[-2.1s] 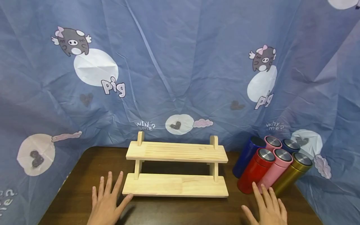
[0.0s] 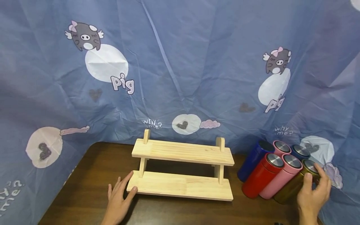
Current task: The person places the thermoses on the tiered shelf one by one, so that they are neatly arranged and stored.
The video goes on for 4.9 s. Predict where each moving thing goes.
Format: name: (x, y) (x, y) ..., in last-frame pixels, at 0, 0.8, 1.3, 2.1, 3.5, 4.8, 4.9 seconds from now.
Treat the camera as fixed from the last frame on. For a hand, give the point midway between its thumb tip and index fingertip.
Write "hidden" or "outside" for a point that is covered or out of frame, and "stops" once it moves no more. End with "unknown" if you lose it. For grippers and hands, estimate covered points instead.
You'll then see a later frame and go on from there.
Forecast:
gold thermos: (295, 182) (296, 182) (296, 183) (302, 182) (310, 189) (230, 176) (224, 174)
right hand: (304, 166) (301, 166) (301, 165) (308, 165) (323, 166) (233, 159) (227, 156)

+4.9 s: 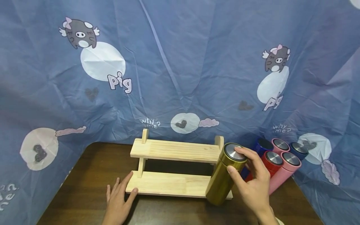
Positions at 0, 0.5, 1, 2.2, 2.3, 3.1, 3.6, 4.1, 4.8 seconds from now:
gold thermos: (226, 174) (207, 162) (194, 151) (172, 131) (171, 130) (162, 125) stops
right hand: (228, 155) (209, 143) (195, 130) (172, 110) (171, 109) (160, 105) stops

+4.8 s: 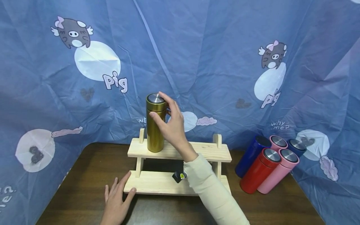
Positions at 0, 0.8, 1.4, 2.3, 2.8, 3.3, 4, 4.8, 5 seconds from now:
right hand: (155, 103) (164, 106) (176, 117) (198, 148) (209, 159) (227, 154) (259, 149) (290, 148) (293, 148)

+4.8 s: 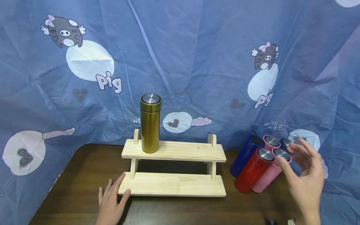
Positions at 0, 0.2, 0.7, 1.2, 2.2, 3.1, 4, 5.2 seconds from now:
pink thermos: (272, 171) (272, 171) (272, 171) (272, 171) (272, 171) (271, 171) (271, 171) (280, 170)
right hand: (282, 147) (286, 147) (281, 148) (279, 149) (273, 153) (271, 156) (271, 155) (287, 155)

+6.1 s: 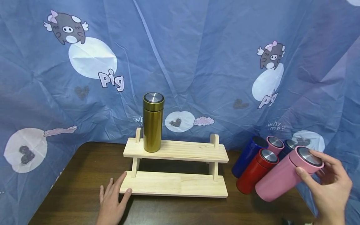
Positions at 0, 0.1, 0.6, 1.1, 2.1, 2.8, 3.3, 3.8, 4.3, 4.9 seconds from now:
pink thermos: (287, 174) (287, 174) (270, 173) (259, 172) (239, 166) (225, 153) (219, 145) (208, 137) (198, 134) (191, 128)
right hand: (297, 157) (295, 157) (278, 155) (267, 155) (245, 147) (231, 133) (223, 125) (211, 118) (200, 114) (192, 109)

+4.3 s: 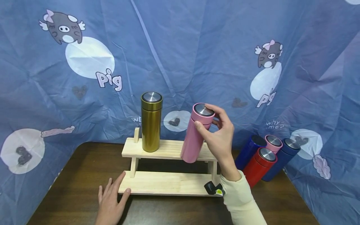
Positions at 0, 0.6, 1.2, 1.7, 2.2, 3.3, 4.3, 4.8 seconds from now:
pink thermos: (196, 133) (189, 128) (186, 126) stops
right hand: (198, 114) (191, 108) (187, 106) (186, 107) (183, 107) (184, 107) (195, 116) (202, 125)

